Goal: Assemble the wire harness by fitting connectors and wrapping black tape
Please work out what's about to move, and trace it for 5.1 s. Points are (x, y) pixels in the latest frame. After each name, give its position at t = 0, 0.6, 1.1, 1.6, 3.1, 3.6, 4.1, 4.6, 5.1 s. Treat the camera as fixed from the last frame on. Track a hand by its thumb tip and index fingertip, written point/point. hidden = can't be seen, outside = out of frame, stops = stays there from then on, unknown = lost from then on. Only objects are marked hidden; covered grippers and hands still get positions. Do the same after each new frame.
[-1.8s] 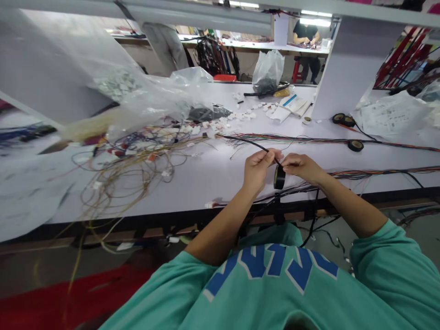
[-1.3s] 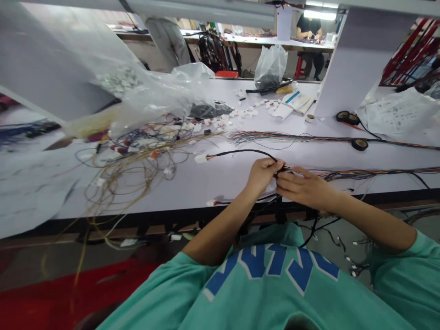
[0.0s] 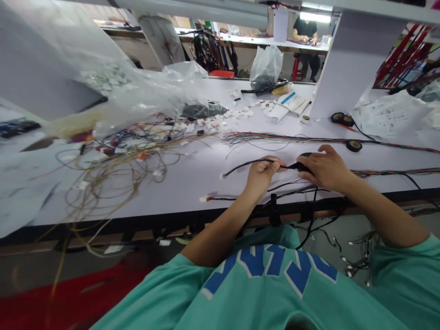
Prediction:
black tape roll: (305, 164) (288, 181) (289, 179) (293, 176) (292, 176) (298, 175) (303, 155) (296, 174) (303, 176)
branched wire harness with white connectors: (309, 181) (314, 178) (310, 174) (316, 180) (319, 176) (319, 172) (320, 179) (322, 177) (323, 173)
left hand: (284, 161)/(281, 167) (290, 156)/(290, 157) (293, 162)/(291, 165) (300, 164)/(301, 167) (307, 162)/(306, 161) (302, 161)/(301, 166) (301, 164)/(303, 167) unknown
right hand: (298, 173)/(296, 162) (290, 167)/(293, 170) (296, 194)/(285, 195) (298, 164)/(292, 162) (304, 169)/(303, 171) (299, 188)/(292, 188) (310, 162)/(299, 160) (302, 165)/(300, 165) (301, 193)/(295, 185)

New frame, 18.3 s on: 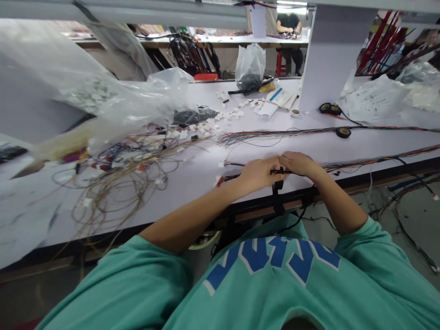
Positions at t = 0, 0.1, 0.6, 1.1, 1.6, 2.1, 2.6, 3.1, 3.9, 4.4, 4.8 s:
black tape roll: (278, 184) (279, 184) (288, 183) (277, 162) (293, 194) (285, 156) (300, 194) (300, 187) (300, 177) (291, 165) (309, 164)
branched wire harness with white connectors: (306, 171) (303, 173) (310, 170) (306, 173) (313, 170) (309, 169) (314, 165) (312, 174) (317, 168) (316, 175) (317, 175)
left hand: (280, 175)/(275, 170) (280, 176)/(276, 171) (275, 171)/(279, 174) (281, 177)/(279, 170) (285, 170)/(288, 170) (285, 175)/(285, 169) (295, 169)/(293, 168) (293, 177)/(293, 173) (301, 172)/(300, 169) (297, 180)/(293, 173) (299, 178)/(299, 177)
right hand: (278, 162)/(280, 169) (271, 164)/(273, 168) (287, 197)/(294, 184) (275, 162)/(276, 156) (292, 192)/(298, 183) (285, 153)/(286, 146) (305, 181)/(306, 180) (284, 171)/(291, 165) (313, 187)/(315, 180) (292, 164)/(295, 157) (308, 170)/(315, 159)

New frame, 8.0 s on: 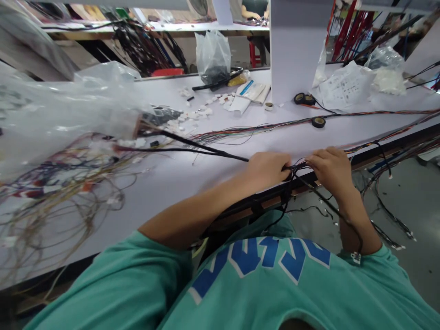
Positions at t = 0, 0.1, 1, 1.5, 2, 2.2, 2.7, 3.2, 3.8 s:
black tape roll: (288, 185) (288, 186) (287, 192) (289, 191) (283, 145) (291, 155) (290, 188) (291, 186) (286, 168)
branched wire harness with white connectors: (300, 165) (300, 163) (296, 163) (295, 160) (293, 157) (299, 159) (298, 164) (300, 161) (303, 149)
left hand: (286, 169)/(285, 168) (285, 170)/(284, 167) (280, 165)/(279, 165) (279, 162)/(280, 161) (284, 163)/(282, 162) (284, 166)/(284, 159) (290, 173)/(290, 167) (289, 164)/(291, 168) (291, 153)/(291, 154)
right hand: (309, 160)/(306, 160) (309, 155)/(306, 159) (288, 175)/(286, 172) (283, 165)/(280, 163) (286, 162)/(282, 163) (283, 177)/(284, 172) (298, 175)/(302, 172) (292, 170)/(293, 169) (291, 152)/(285, 161)

